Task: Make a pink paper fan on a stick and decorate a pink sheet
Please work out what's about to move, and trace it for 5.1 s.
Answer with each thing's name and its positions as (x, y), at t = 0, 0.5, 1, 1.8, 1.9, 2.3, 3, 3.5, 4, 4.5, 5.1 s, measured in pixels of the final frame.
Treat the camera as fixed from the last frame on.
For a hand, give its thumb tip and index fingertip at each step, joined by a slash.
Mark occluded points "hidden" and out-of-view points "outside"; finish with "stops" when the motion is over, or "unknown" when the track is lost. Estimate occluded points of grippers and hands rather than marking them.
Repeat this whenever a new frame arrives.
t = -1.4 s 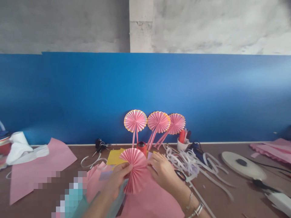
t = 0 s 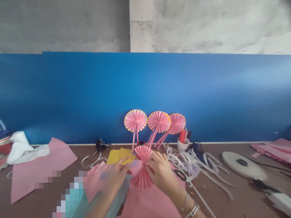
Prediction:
pink pleated paper fan: (143, 166) (140, 169) (139, 170) (141, 179) (140, 183) (143, 170) (139, 171) (142, 162) (143, 156) (145, 163) (142, 161)
left hand: (129, 166)/(130, 158) (137, 166)/(137, 168) (141, 167)/(143, 174) (142, 170)/(143, 166) (140, 167)/(141, 164) (132, 161)/(131, 160) (125, 159)/(127, 161) (134, 161)/(130, 154) (142, 171)/(140, 166) (134, 164)/(134, 162) (132, 163)/(133, 162)
right hand: (149, 164)/(149, 170) (146, 167)/(145, 173) (144, 170)/(143, 177) (145, 163)/(144, 163) (143, 166)/(143, 165) (150, 156)/(149, 156) (147, 159)/(146, 159) (152, 154)/(152, 155) (152, 154)/(151, 151) (154, 165)/(150, 161) (153, 159)/(151, 159)

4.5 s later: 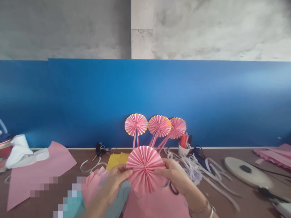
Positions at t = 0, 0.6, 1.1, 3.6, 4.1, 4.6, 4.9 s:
pink pleated paper fan: (145, 168) (143, 166) (144, 167) (130, 182) (131, 185) (137, 204) (138, 216)
thin white tape roll: (165, 183) (165, 183) (165, 183) (150, 182) (163, 175) (161, 170) (157, 172)
left hand: (134, 170)/(134, 167) (132, 169)/(133, 167) (131, 168)/(130, 168) (131, 171)/(132, 170) (130, 173)/(131, 176) (136, 185)/(133, 196) (141, 185)/(142, 180)
right hand: (154, 170)/(151, 166) (154, 164)/(151, 165) (155, 164)/(154, 166) (149, 196)/(150, 190) (159, 181)/(161, 178) (159, 183)/(156, 179) (155, 184)/(151, 181)

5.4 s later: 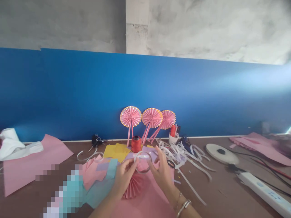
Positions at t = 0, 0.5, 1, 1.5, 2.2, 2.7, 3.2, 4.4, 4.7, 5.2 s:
thin white tape roll: (143, 162) (139, 156) (139, 156) (149, 168) (138, 167) (139, 163) (147, 159) (159, 156) (162, 159) (164, 160)
short white tape strip: hidden hidden hidden hidden hidden hidden (136, 162) (131, 156) (137, 158) (145, 160)
right hand: (151, 160)/(154, 152) (170, 152)/(172, 145) (169, 155)/(169, 154) (150, 158)/(148, 167) (145, 168)/(144, 167) (143, 173)/(139, 176) (149, 165)/(143, 166) (158, 156)/(156, 161) (160, 163)/(154, 154) (148, 164)/(146, 167)

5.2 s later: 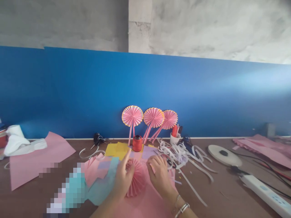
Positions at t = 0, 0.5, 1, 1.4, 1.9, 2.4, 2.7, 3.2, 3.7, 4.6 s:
pink pleated paper fan: (135, 177) (136, 173) (135, 162) (124, 166) (123, 169) (123, 170) stops
short white tape strip: (146, 160) (144, 154) (141, 147) (143, 139) (139, 164) (138, 169) (138, 169) (138, 170) (139, 168) (140, 161)
left hand: (133, 164)/(134, 155) (130, 177)/(132, 158) (132, 163)/(132, 148) (133, 163)/(135, 155) (131, 171)/(140, 165) (133, 173)/(141, 161) (132, 176)/(142, 157) (136, 173)/(145, 155) (138, 169)/(145, 153) (133, 168)/(143, 151)
right hand: (149, 164)/(147, 166) (149, 171)/(141, 160) (145, 165)/(142, 148) (145, 154)/(141, 138) (144, 160)/(145, 164) (145, 165)/(147, 168) (147, 167)/(148, 170) (147, 167)/(146, 172) (146, 166)/(143, 170) (149, 161)/(143, 157)

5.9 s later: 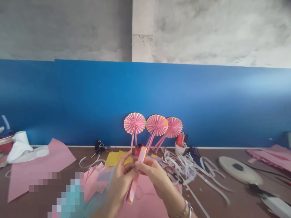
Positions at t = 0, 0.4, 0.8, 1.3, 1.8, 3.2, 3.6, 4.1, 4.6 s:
pink pleated paper fan: (137, 173) (142, 177) (144, 179) (140, 171) (146, 177) (137, 173) stops
short white tape strip: (140, 157) (147, 165) (148, 164) (145, 154) (154, 169) (139, 160) stops
left hand: (140, 164)/(132, 151) (144, 169)/(137, 154) (148, 173)/(146, 179) (143, 167)/(143, 174) (147, 174)/(147, 181) (140, 167)/(141, 179) (139, 169)/(141, 181) stops
right hand: (138, 159)/(134, 164) (148, 149)/(141, 156) (150, 147)/(143, 158) (139, 163)/(138, 167) (158, 146)/(155, 150) (144, 167)/(137, 172) stops

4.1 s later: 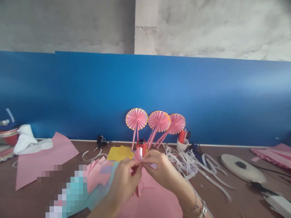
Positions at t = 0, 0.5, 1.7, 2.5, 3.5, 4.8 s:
pink pleated paper fan: (139, 168) (139, 167) (138, 164) (138, 165) (139, 163) (140, 160)
left hand: (140, 165)/(143, 174) (140, 164)/(143, 174) (136, 167)/(139, 175) (136, 168)/(140, 176) (136, 163)/(139, 169) (136, 165)/(140, 171)
right hand: (145, 163)/(138, 168) (145, 163)/(140, 168) (144, 163)/(141, 168) (146, 164)/(143, 171) (150, 158)/(146, 161) (146, 165)/(144, 170)

